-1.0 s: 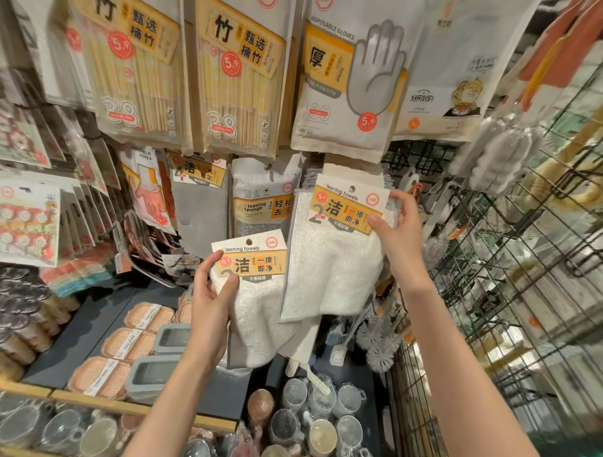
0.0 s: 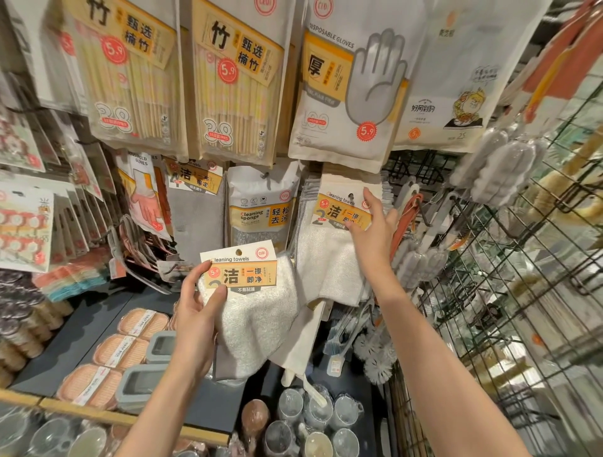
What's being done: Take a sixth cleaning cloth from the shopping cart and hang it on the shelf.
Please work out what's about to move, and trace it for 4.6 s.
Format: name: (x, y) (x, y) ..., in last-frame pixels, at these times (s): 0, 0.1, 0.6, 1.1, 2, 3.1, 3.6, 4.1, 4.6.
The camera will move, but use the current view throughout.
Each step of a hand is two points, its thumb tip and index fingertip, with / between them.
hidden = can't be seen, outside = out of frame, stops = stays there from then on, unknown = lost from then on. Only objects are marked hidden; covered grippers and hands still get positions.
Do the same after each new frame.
white cleaning cloth pack with yellow label: (249, 309) (250, 308) (255, 308) (266, 314) (329, 280) (339, 250) (339, 243) (339, 231) (340, 227)
left hand: (224, 287)/(214, 262) (226, 287)/(215, 262) (228, 288)/(217, 261) (240, 291)/(228, 265) (307, 265)/(310, 228) (330, 241)/(328, 193) (331, 244)/(333, 190) (325, 232)/(332, 181) (328, 223)/(331, 174)
right hand: (350, 223)/(365, 189) (351, 220)/(365, 185) (353, 222)/(376, 189) (340, 249)/(357, 218) (361, 253)/(356, 230) (355, 238)/(373, 198) (359, 235)/(374, 191) (360, 227)/(371, 186) (362, 220)/(371, 180)

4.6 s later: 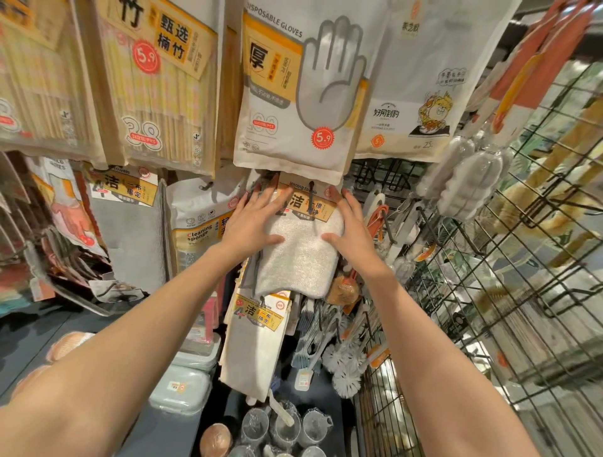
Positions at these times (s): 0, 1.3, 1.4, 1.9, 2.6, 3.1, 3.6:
white cleaning cloth pack with yellow label: (301, 239) (303, 226) stops
narrow white cloth pack with yellow label: (254, 341) (259, 340) (258, 341) (253, 339) (258, 327) stops
left hand: (286, 237)/(288, 182) (251, 310)/(257, 265) (247, 323)/(244, 275) (256, 343)/(244, 293) (261, 332)/(252, 286) (258, 321)/(255, 284) (262, 321)/(258, 286)
right hand: (324, 233)/(333, 189) (279, 325)/(295, 286) (273, 334)/(289, 297) (247, 331)/(277, 300) (260, 332)/(281, 292) (263, 324)/(281, 289) (265, 322)/(280, 289)

